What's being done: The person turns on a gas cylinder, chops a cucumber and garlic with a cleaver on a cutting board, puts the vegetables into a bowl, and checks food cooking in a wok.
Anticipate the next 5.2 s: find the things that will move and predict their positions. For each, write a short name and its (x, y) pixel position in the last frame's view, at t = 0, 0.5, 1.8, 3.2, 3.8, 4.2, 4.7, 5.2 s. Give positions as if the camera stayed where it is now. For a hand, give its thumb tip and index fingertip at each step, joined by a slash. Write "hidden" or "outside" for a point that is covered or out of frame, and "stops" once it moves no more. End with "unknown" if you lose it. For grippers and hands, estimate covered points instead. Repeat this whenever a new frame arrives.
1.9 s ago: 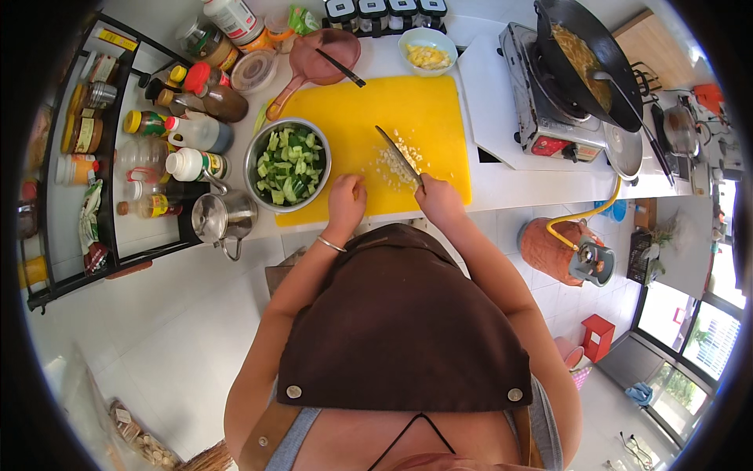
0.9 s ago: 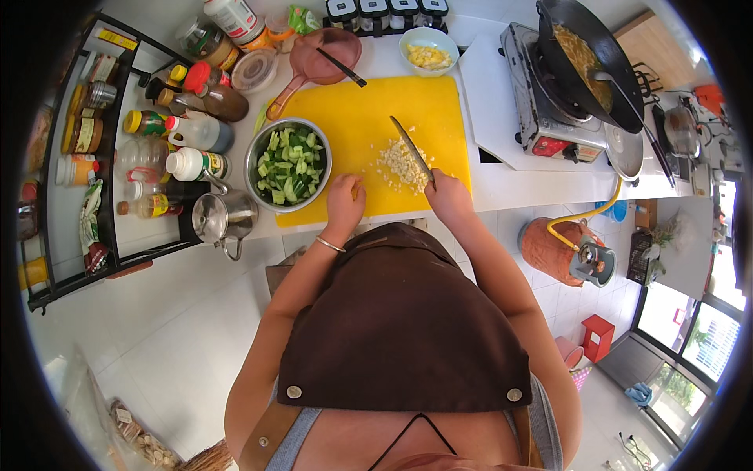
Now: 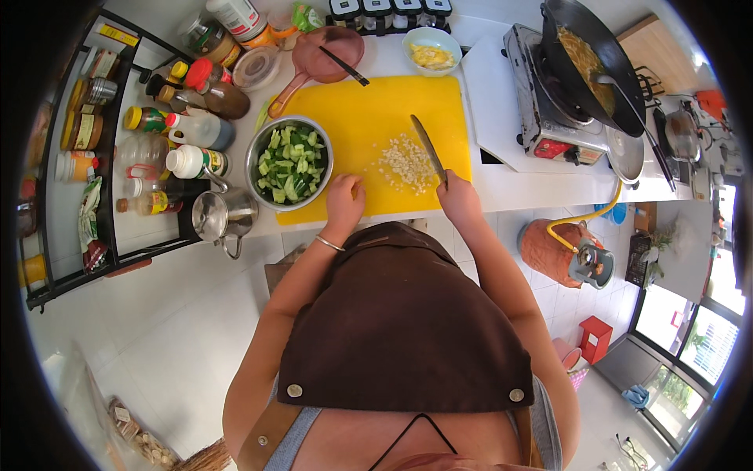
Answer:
dark hammered cleaver: (433, 154) (414, 148) (402, 163) (408, 161) (393, 173) (397, 170) (412, 165) (415, 162)
right hand: (443, 181)/(445, 179) (429, 178)/(433, 176) (417, 195)/(422, 194) (425, 190)/(427, 188) (415, 200)/(417, 199) (417, 201)/(420, 200) (427, 194)/(430, 193) (427, 191)/(432, 191)

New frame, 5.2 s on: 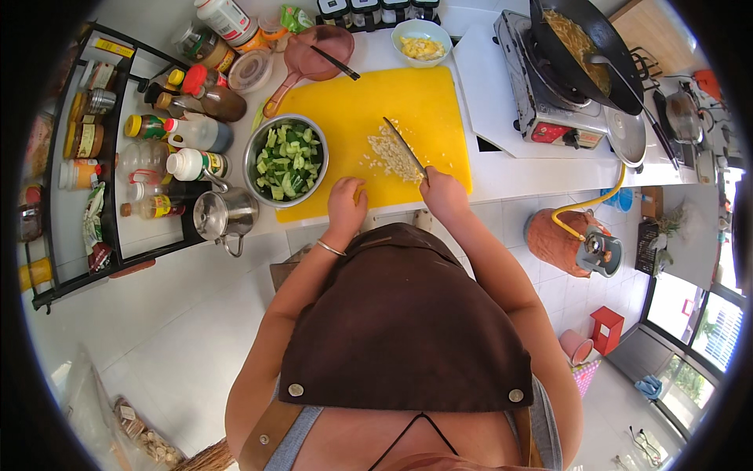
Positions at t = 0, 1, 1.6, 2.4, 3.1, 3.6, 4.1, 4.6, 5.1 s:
dark hammered cleaver: (411, 153) (452, 189) (440, 198) (435, 159) (410, 162) (467, 194) (395, 180) (336, 160) (309, 140)
pile of chopped garlic: (394, 155) (394, 155) (397, 150) (402, 162) (402, 162) (402, 162) (375, 150) (304, 139) (295, 149)
left hand: (362, 192)/(362, 182) (384, 172)/(384, 141) (398, 213)/(420, 162) (381, 163)/(382, 145) (349, 165)/(338, 149) (358, 159)/(352, 141) (376, 147)/(370, 131) (314, 123)/(305, 107) (294, 164)/(289, 142)
right hand: (425, 181)/(429, 181) (460, 215)/(460, 211) (460, 220)/(445, 202) (441, 198)/(444, 177) (443, 183)/(431, 167) (471, 213)/(470, 219) (391, 200)/(392, 208) (337, 188)/(345, 193) (315, 170)/(322, 175)

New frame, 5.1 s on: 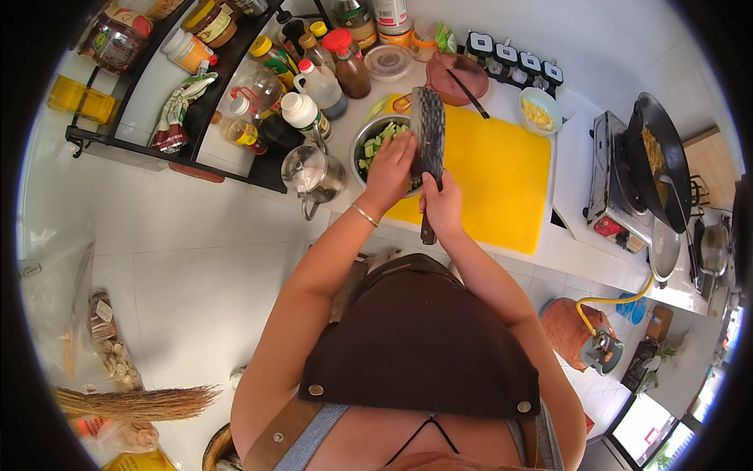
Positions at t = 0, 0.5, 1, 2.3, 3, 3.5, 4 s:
dark hammered cleaver: (429, 148) (436, 153) (432, 167) (464, 212) (469, 216) (447, 213) (449, 167)
pile of chopped garlic: (418, 150) (403, 154) stops
left hand: (403, 163)/(408, 142) (389, 167)/(405, 140) (385, 156)/(396, 128) (374, 198)/(379, 199) (436, 217)/(417, 191) (461, 211)/(431, 182) (427, 181)/(430, 144)
right hand: (424, 176)/(427, 184) (431, 183)/(435, 190) (436, 193)/(439, 203) (476, 219)/(479, 227) (472, 231)/(472, 241) (443, 239)/(441, 246) (450, 201)/(452, 208)

